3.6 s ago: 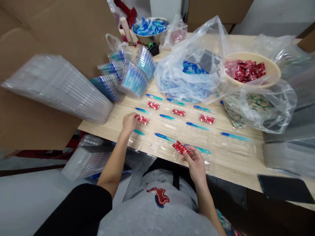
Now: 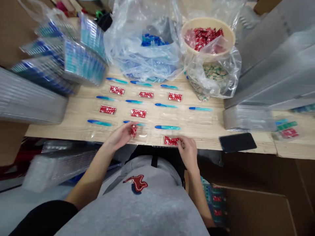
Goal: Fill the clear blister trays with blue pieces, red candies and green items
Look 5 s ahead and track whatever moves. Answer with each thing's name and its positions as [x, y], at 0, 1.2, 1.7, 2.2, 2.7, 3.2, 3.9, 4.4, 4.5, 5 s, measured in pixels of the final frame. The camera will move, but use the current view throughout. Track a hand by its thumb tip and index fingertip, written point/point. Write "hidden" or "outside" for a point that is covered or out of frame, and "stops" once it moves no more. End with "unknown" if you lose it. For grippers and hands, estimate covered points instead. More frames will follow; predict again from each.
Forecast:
red candy packet: [133, 130] [143, 135] [143, 135] [143, 135] [143, 135] [143, 135] [143, 135] [143, 135] [142, 135] [135, 135]
red candy packet: hidden hidden hidden [201, 28] [200, 62] [165, 145] [171, 119] [170, 116] stops
red candy packet: hidden hidden hidden hidden hidden hidden [199, 144] [198, 141] [195, 139] [145, 139]
red candy packet: hidden hidden hidden hidden hidden hidden [209, 142] [209, 143] [206, 140] [161, 140]
left hand: [133, 123]/[137, 125] [187, 61]/[187, 64] unknown
right hand: [180, 141]/[175, 138] [191, 140]/[192, 136] [192, 143]/[193, 137] [189, 144]/[193, 138] [212, 132]/[213, 124] [163, 147]/[163, 149] [198, 142]/[198, 138] [198, 141]/[197, 139] [194, 141]/[196, 138] [152, 143]/[154, 144]

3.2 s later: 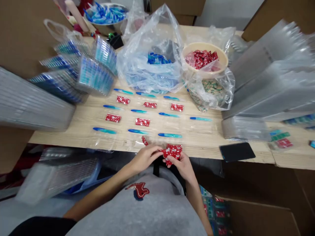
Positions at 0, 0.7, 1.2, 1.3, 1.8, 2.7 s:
red candy packet: [168, 153] [173, 128] stops
red candy packet: hidden [201, 153] [201, 150] [198, 148] [151, 147] [103, 144]
red candy packet: hidden [210, 151] [211, 152] [208, 149] [166, 148] [213, 135]
left hand: [163, 152]/[165, 155] [168, 129]/[168, 126] [147, 139]/[148, 136] [142, 141]/[143, 140] [148, 145]/[150, 140] [107, 149]/[108, 142]
right hand: [167, 155]/[167, 157] [200, 151]/[200, 147] [200, 150]/[199, 148] [197, 149]/[198, 147] [156, 151]/[158, 153] [214, 137]/[211, 133]

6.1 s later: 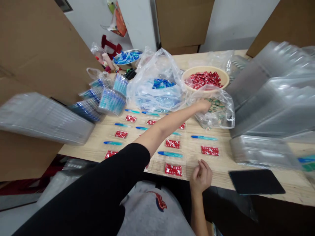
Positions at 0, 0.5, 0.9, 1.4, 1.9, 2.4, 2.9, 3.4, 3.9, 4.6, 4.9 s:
left hand: [205, 111]/[208, 111] [209, 110]/[207, 111] [215, 114]/[209, 116] [216, 119]/[216, 116] [216, 119]/[215, 120] [216, 117]/[215, 117] [217, 109]/[214, 111] [216, 105]/[212, 104] [213, 106]/[213, 107] stops
right hand: [200, 166]/[198, 161] [200, 168]/[197, 162] [200, 169]/[197, 163] [199, 168]/[196, 162] [199, 168]/[195, 162] [199, 168]/[195, 162] [216, 156]/[215, 150] [213, 106]/[212, 107] [214, 107]/[214, 109] [218, 106]/[218, 108] [219, 106]/[219, 108]

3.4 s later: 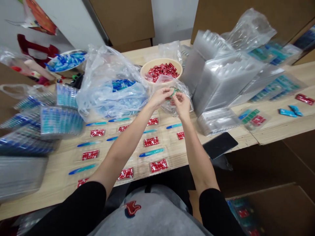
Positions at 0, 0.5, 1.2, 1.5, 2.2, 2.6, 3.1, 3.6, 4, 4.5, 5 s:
stack of small green items: [173, 92] [174, 94] [175, 94] [175, 94] [175, 91] [174, 95] [177, 102] [175, 117] [178, 133] [170, 135] [171, 137]
left hand: [175, 92]/[172, 92] [173, 94]/[174, 94] [175, 93]/[175, 95] [173, 94]/[174, 94] [174, 95]/[177, 91] [172, 97]/[174, 93] [172, 105]/[173, 93] [170, 120]/[169, 113] [168, 130]/[170, 128] [165, 135]/[169, 134] [166, 135]/[169, 134]
right hand: [172, 94]/[173, 95] [173, 94]/[175, 96] [176, 93]/[178, 94] [176, 92]/[178, 94] [174, 91]/[173, 87] [173, 97]/[173, 95] [175, 105]/[175, 100] [177, 121]/[175, 109] [177, 133]/[178, 132] [172, 138]/[170, 137] [173, 138]/[172, 137]

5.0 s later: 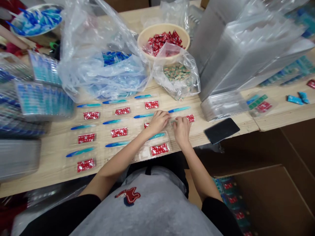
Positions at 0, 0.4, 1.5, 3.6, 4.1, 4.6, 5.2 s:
stack of small green items: hidden hidden hidden hidden [185, 77] [187, 77] [200, 76]
left hand: [167, 119]/[170, 119] [175, 87]/[179, 85] unknown
right hand: [175, 123]/[173, 122] [174, 121]/[174, 118] [180, 134]/[178, 130] [181, 135]/[178, 131] [186, 82]/[184, 78] [191, 76]/[190, 76] [201, 76]/[202, 76]

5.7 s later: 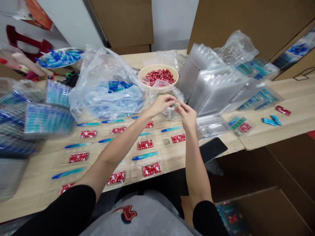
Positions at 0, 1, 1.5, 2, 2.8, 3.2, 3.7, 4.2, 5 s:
stack of small green items: [177, 104] [177, 103] [173, 104] [177, 103] [172, 103] [171, 109] [173, 113] [141, 161] [135, 172]
right hand: [177, 105]/[177, 102] [178, 106]/[178, 101] [175, 107]/[174, 104] [177, 107]/[179, 104] [172, 105]/[172, 100] [169, 107]/[172, 106] [172, 111]/[174, 109] [142, 160]/[146, 157] [134, 175]/[134, 172]

